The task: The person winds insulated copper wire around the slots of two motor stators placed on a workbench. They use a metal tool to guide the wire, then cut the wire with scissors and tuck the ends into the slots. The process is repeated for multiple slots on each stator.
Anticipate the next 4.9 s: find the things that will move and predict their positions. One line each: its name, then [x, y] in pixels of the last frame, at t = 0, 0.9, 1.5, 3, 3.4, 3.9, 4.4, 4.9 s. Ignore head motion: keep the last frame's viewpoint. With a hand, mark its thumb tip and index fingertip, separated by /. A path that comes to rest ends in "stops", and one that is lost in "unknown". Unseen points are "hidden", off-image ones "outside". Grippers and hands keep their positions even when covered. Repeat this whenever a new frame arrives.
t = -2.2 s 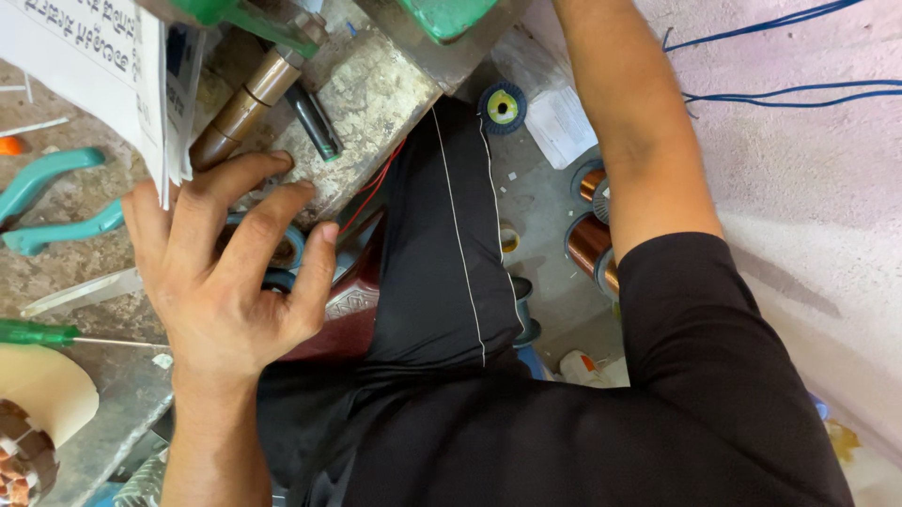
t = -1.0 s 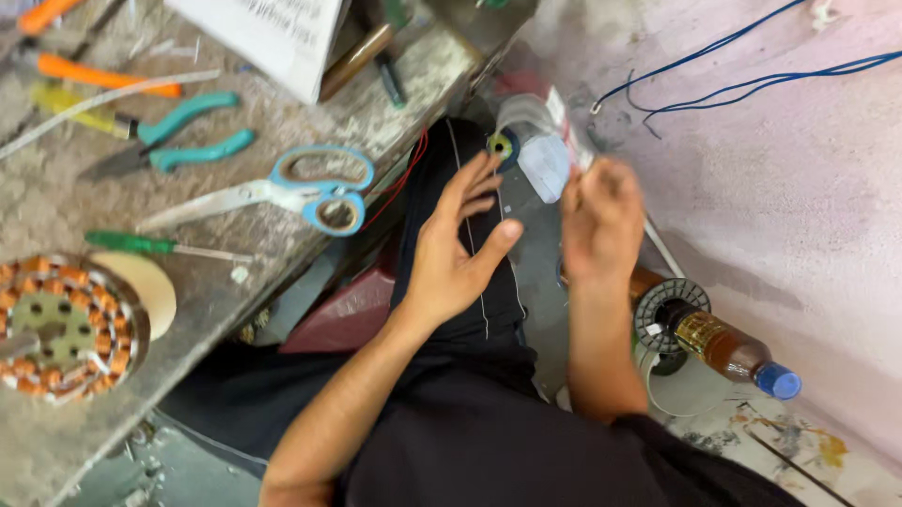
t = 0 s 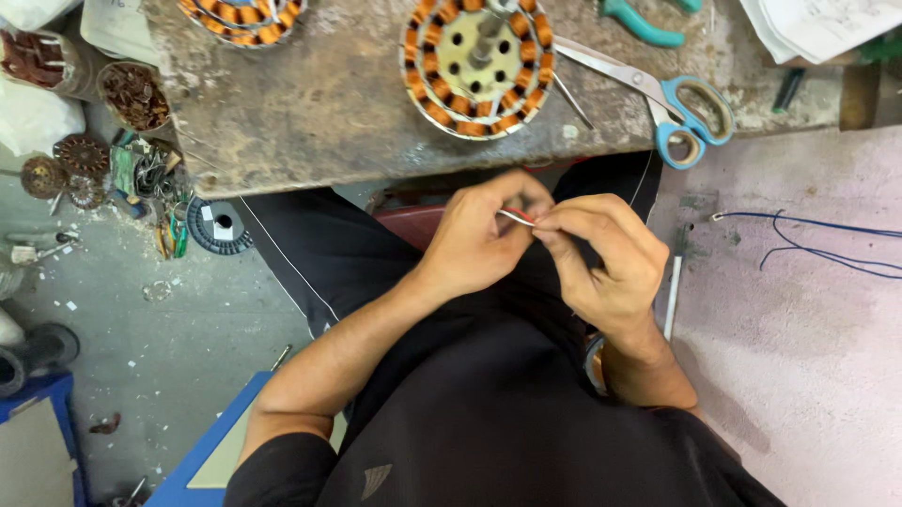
red and white lead wires: [516, 217] [483, 243] [483, 235] [488, 207] [494, 215] [487, 207] [486, 205] [461, 220]
left hand: [539, 215]/[537, 210] [495, 241]/[481, 252] [489, 238]/[481, 240] [494, 227]/[507, 207] [501, 217]/[507, 204] [469, 180]/[513, 193] [474, 185]/[507, 185] [451, 173]/[454, 213]
right hand: [535, 228]/[548, 218] [499, 223]/[497, 213] [502, 226]/[505, 214] [520, 228]/[523, 215] [514, 213]/[507, 197] [526, 181]/[524, 158] [503, 202]/[498, 185] [491, 222]/[486, 211]

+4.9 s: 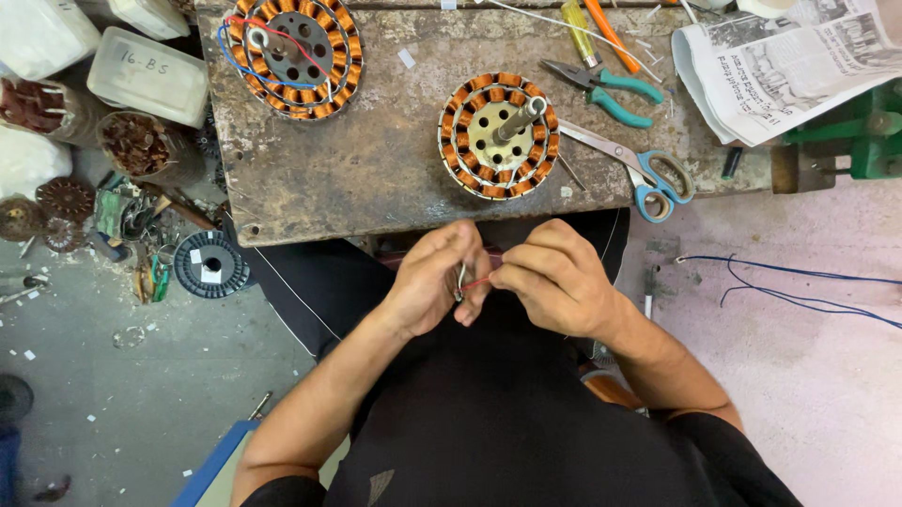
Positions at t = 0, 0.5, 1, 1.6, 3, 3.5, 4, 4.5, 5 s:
red and white lead wires: [471, 272] [507, 221] [474, 172] [476, 166] [457, 170] [459, 168] [459, 173] stops
left hand: [459, 229]/[461, 265] [511, 223]/[512, 208] [513, 162]/[508, 151] [515, 168]/[513, 158] [502, 171]/[496, 157] stops
right hand: [499, 274]/[498, 265] [521, 209]/[538, 204] [555, 168]/[545, 155] [538, 155]/[544, 144] [535, 187]/[515, 168] [555, 190]/[527, 165] [537, 184]/[532, 167] [525, 166]/[527, 157] [519, 150]/[522, 139]

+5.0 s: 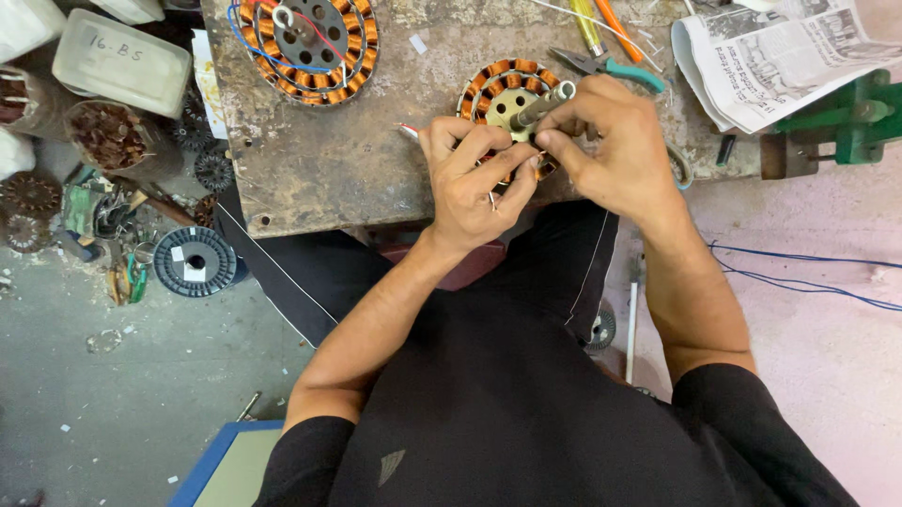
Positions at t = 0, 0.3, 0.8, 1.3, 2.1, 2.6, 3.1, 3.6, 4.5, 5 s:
right hand: [546, 137]/[551, 127] [552, 169]/[557, 159] [553, 164]/[557, 153] [553, 158]/[558, 149] [554, 141]/[563, 130] [551, 168]/[555, 156] [551, 165]/[558, 157] [552, 161]/[556, 153] [546, 137]/[551, 120] [681, 158]/[709, 133]

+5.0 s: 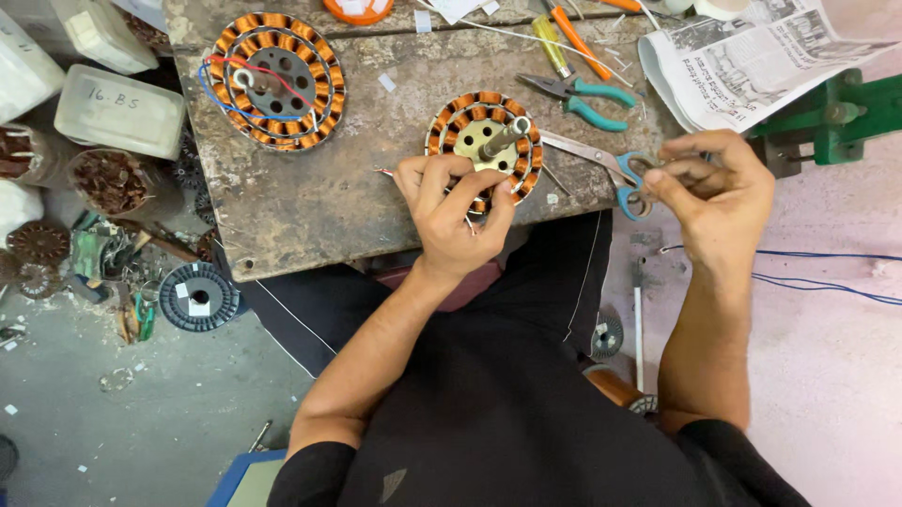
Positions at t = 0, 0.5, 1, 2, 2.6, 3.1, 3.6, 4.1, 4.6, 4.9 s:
blue-handled scissors: [609, 162] [640, 176] [579, 278] [581, 257] [612, 249] [647, 150] [704, 194] stops
red and white lead wires: [457, 197] [465, 194] [460, 198] [461, 196] [463, 199] [464, 202] [582, 146] [526, 109] [497, 114] [498, 113]
left hand: [504, 187]/[499, 180] [511, 185]/[507, 176] [507, 184]/[505, 177] [503, 181]/[502, 176] [508, 183]/[504, 174] [473, 211]/[447, 172] [564, 203]/[606, 194] [549, 96]/[559, 76] [471, 123]/[483, 99] [470, 115]/[475, 100]
right hand: [648, 173]/[671, 147] [646, 221]/[651, 187] [631, 323]/[573, 350] [635, 285]/[582, 328] [650, 292]/[594, 309] [647, 199]/[654, 175] [542, 183]/[550, 157] [509, 162]/[527, 148] [544, 129]/[549, 112] [543, 104]/[552, 97]

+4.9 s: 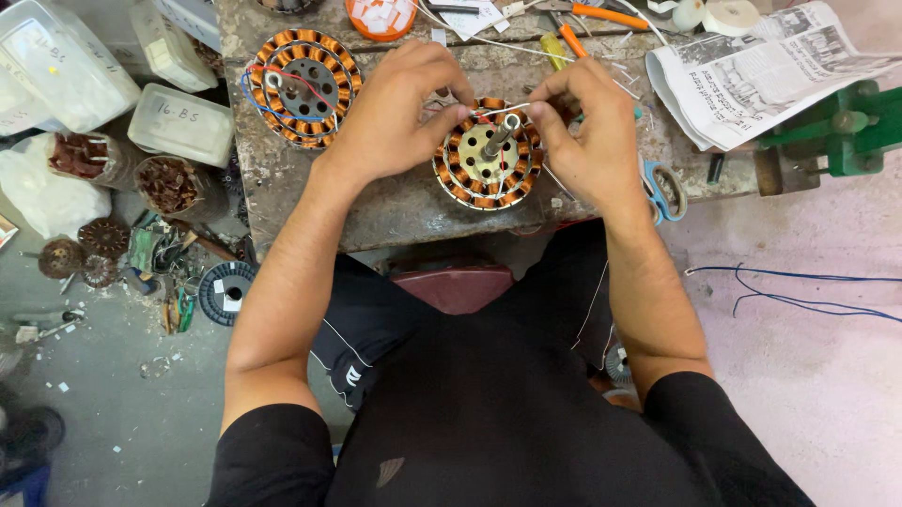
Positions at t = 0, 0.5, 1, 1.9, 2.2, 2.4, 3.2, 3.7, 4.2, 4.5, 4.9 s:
red and white lead wires: [490, 113] [483, 89] [466, 111] [436, 121] [435, 145] [447, 143] [453, 126] [464, 121] [429, 126] [418, 122] [402, 129]
left hand: [462, 114]/[466, 99] [436, 122]/[449, 111] [451, 111]/[444, 87] [406, 179]/[410, 162] [400, 136]/[386, 107] [418, 126]/[414, 100] [413, 116]/[414, 108] [478, 152]/[461, 138] [419, 148]/[412, 140] [368, 138]/[368, 130] [366, 146]/[367, 138]
right hand: [535, 106]/[543, 99] [547, 51]/[551, 48] [503, 95]/[505, 87] [488, 148]/[496, 138] [509, 165]/[523, 164] [525, 155]/[542, 153] [524, 80]/[521, 78] [518, 115]/[516, 109] [541, 121]/[550, 108] [493, 193]/[503, 177] [470, 208]/[472, 192]

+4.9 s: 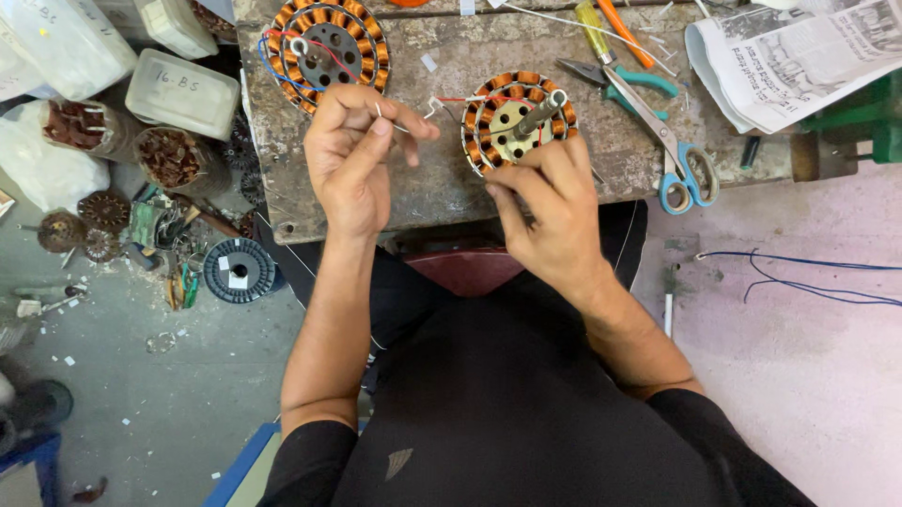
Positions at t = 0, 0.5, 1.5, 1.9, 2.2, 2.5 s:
copper-wound stator with brass-coloured hub: [519, 130] [528, 126] [535, 124] [532, 129] [543, 121] [543, 121]
red and white lead wires: [440, 104] [579, 55] stops
left hand: [385, 120]/[386, 112] [488, 132]/[483, 122] [474, 115]/[478, 107] [479, 160]/[482, 153] [468, 147]/[467, 140] [469, 132]/[470, 124]
right hand: [493, 190]/[497, 172] [560, 186]/[574, 166] [590, 122]/[592, 111] [579, 103]/[573, 91] [606, 142]/[609, 139] [534, 219]/[524, 204]

